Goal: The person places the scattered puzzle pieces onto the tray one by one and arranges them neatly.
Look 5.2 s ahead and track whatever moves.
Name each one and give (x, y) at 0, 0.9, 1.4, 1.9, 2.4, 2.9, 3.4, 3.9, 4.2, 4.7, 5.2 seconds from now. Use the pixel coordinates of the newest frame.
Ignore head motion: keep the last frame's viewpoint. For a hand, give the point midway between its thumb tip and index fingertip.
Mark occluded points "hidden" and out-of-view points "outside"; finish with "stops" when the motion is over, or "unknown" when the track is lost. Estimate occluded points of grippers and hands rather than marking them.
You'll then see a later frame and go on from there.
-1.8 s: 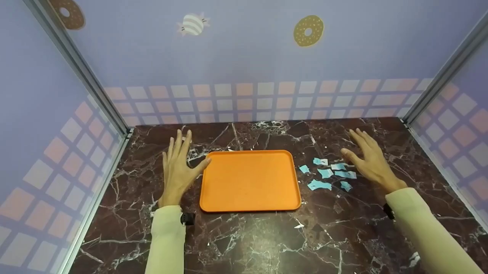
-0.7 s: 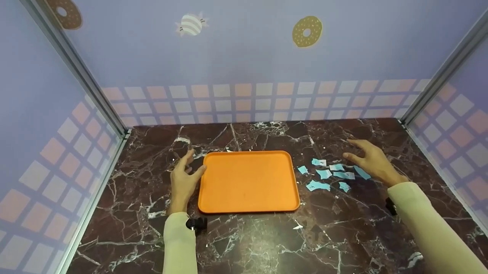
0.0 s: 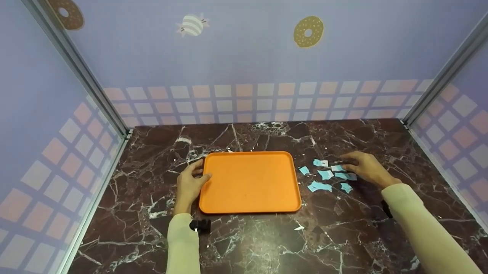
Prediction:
small blue and white paper piece: (338, 168) (337, 168) (337, 167) (337, 167) (336, 169) (338, 168) (337, 170) (337, 170) (335, 169) (336, 167) (323, 162)
right hand: (338, 159) (338, 165) (337, 166) (339, 166) (338, 166) (339, 167) (341, 166) (336, 169) (337, 169) (337, 167) (325, 162)

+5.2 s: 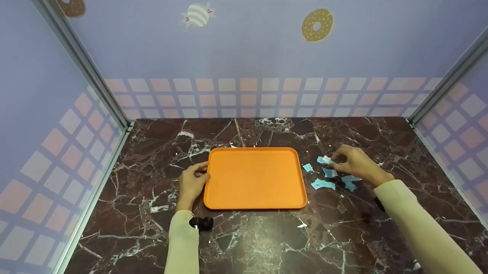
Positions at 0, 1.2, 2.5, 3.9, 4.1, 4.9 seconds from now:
small blue and white paper piece: (328, 160) (273, 164) (258, 170) (225, 195) (223, 196) (221, 198)
right hand: (329, 160) (273, 162) (259, 168) (227, 192) (224, 193) (221, 192)

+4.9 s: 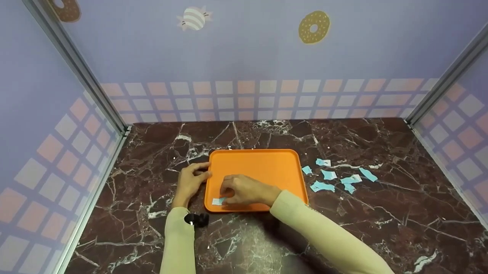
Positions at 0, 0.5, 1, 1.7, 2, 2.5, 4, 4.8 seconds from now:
right hand: (220, 196) (236, 176) (258, 168) (291, 161) (304, 164) (316, 171) (323, 184) (322, 183)

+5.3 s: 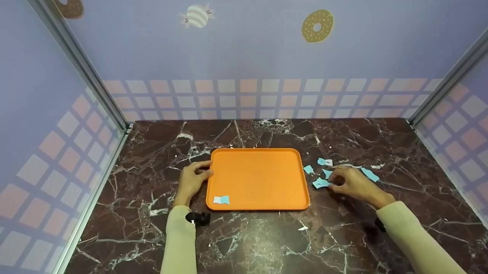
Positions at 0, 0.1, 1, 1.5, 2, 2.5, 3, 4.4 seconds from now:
long jagged blue paper piece: (323, 183) (322, 182) (297, 174) (278, 179) (261, 184) (250, 192) (246, 195) (246, 199)
right hand: (326, 181) (325, 181) (301, 173) (283, 176) (267, 181) (255, 187) (250, 192) (256, 188)

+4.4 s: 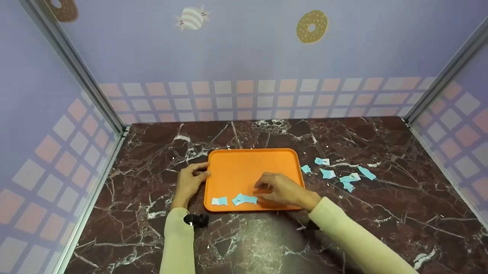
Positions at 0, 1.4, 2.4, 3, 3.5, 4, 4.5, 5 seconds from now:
notched blue paper piece: (328, 174) (328, 174) (327, 174) (326, 174) (325, 172) (315, 173) (302, 177) (288, 182)
right hand: (254, 189) (319, 166) (325, 171) (324, 173) (323, 172) (313, 172) (300, 176) (287, 181)

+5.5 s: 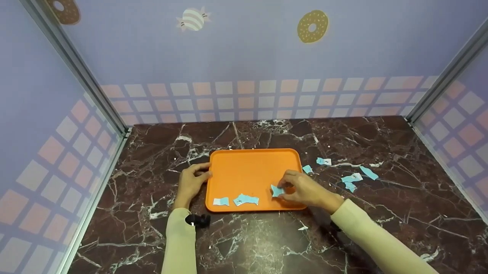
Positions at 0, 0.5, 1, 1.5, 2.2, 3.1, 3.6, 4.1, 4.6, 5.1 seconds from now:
notched blue paper piece: (278, 191) (270, 198) stops
right hand: (277, 189) (268, 196) (267, 197) (267, 197) (277, 186) (315, 170) (332, 170) (345, 172) (350, 174) (351, 174)

